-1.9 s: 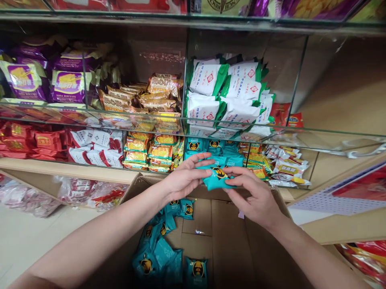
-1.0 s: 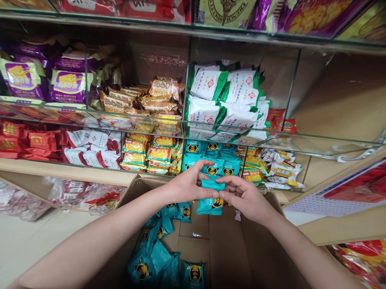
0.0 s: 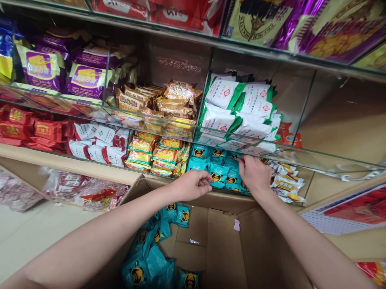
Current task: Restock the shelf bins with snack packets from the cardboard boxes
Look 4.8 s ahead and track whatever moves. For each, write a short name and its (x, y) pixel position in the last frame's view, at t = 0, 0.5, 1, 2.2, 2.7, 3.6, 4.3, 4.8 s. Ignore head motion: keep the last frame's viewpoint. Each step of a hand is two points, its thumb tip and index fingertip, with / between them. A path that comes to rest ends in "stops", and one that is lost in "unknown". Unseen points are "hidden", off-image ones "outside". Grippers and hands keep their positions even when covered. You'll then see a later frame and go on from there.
left hand: (212, 189)/(214, 186) (212, 191)/(215, 188) (213, 190)/(215, 188) (211, 188)/(216, 177) (212, 189)/(216, 185) (212, 188)/(216, 187) stops
right hand: (241, 159)/(243, 160) (242, 159)/(243, 160) (245, 164)/(241, 163) (230, 171)/(227, 166) (236, 156)/(232, 155) (234, 158)/(228, 156) (219, 155)/(215, 156) (222, 159)/(220, 162)

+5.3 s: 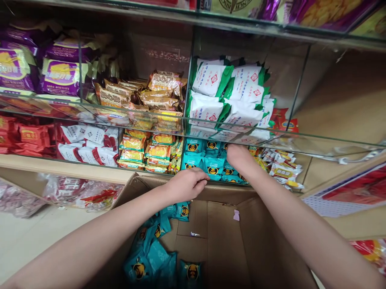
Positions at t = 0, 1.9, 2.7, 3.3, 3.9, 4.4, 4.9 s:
teal snack packet: (191, 272) (191, 272) (191, 272) (190, 222) (211, 176) (218, 172) (217, 147)
left hand: (206, 182)/(211, 181) (206, 182)/(210, 182) (193, 171)/(197, 171) (204, 167)/(207, 171) (211, 164)/(209, 160) (213, 169)/(204, 169) (202, 175)/(203, 176)
right hand: (232, 150)/(227, 150) (222, 144)/(221, 142) (210, 270)/(201, 258) (201, 237)/(202, 235) (220, 174)/(218, 180) (222, 175)/(226, 165) (220, 146)/(217, 146)

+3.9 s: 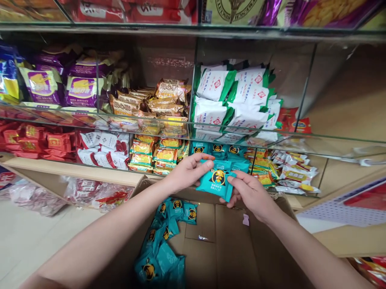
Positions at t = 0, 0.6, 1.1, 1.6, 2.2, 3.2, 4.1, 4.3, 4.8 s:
teal snack packet: (217, 179) (224, 176) (223, 150) (221, 152) stops
teal snack packet: (190, 214) (190, 214) (190, 214) (190, 214) (190, 214) (190, 214) (185, 222) (191, 231) (214, 193)
left hand: (217, 167)/(216, 163) (219, 172)/(210, 172) (208, 178)/(209, 179) (210, 180)/(210, 181) (210, 180)/(210, 182) (210, 181)/(211, 183) (209, 181)/(210, 182) (210, 182)/(209, 183) (221, 181)/(223, 177)
right hand: (226, 177)/(225, 183) (228, 178)/(232, 168) (227, 149)/(224, 148) (227, 149)/(224, 148) (222, 150)/(216, 145) (217, 150)/(214, 146) (186, 237)/(187, 212) (198, 239)/(191, 223) (221, 179)/(226, 188)

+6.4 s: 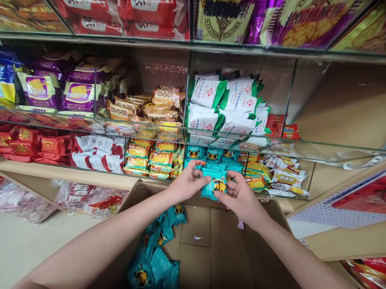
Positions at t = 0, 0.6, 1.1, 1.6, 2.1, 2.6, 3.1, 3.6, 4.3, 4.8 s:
teal snack packet: (215, 184) (233, 167) (212, 180) (229, 158) (224, 154) (223, 154) (217, 152) (215, 156) stops
left hand: (214, 177)/(207, 166) (208, 187)/(212, 176) (213, 186)/(213, 177) (227, 163)/(228, 153) (236, 157)/(230, 153) (231, 152)/(226, 145) (230, 156)/(231, 150) (216, 179)/(218, 163) (199, 171)/(202, 167) (191, 227)/(194, 219)
right hand: (216, 189)/(223, 175) (241, 161)/(235, 152) (220, 189)/(222, 185) (220, 203)/(216, 205) (222, 213)/(222, 214) (225, 217)/(224, 216) (225, 209)/(223, 210) (235, 165)/(226, 154) (219, 177)/(215, 170) (219, 183)/(217, 181)

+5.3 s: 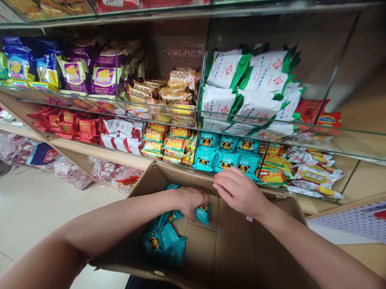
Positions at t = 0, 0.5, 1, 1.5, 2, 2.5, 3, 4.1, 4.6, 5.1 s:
teal snack packet: (202, 213) (221, 170) (218, 173) (227, 158) (206, 143) (209, 143) (210, 143) (208, 143) stops
teal snack packet: hidden (179, 200) (179, 200) (179, 200) (179, 200) (179, 200) (179, 200) (179, 200) (180, 199) (193, 221)
left hand: (193, 220)/(205, 208) (218, 186)/(210, 152) (216, 188)/(210, 155) (197, 163)/(201, 153) (198, 164)/(202, 149) (202, 149)/(205, 134) (203, 150)/(209, 135) (199, 147)/(206, 140) (192, 146)/(195, 145) (191, 144)/(193, 143)
right hand: (218, 187)/(213, 187) (223, 174)/(226, 168) (223, 178)/(221, 158) (235, 159)/(239, 157) (211, 142)/(215, 148) (212, 140)/(214, 146) (215, 148)/(219, 147) (211, 154)/(215, 155) (182, 211)/(172, 198) (201, 231)/(189, 214)

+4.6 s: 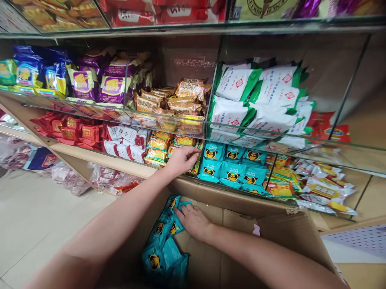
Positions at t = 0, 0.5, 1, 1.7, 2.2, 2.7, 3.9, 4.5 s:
teal snack packet: (184, 209) (198, 234) (198, 264) (204, 268) (225, 183) (229, 178) (233, 174) (235, 178)
left hand: (198, 155)/(201, 153) (198, 153)/(200, 151) (217, 174)/(221, 172) (216, 174)/(220, 173) (228, 185)/(230, 178) (230, 196)/(238, 168) (214, 172)/(218, 170) (225, 186)/(231, 182)
right hand: (186, 223)/(176, 208) (207, 246)/(194, 227) (219, 274)/(203, 251) (207, 270)/(204, 268) (226, 187)/(227, 180) (238, 176)/(236, 167) (236, 170)/(229, 163) (238, 177)/(232, 171)

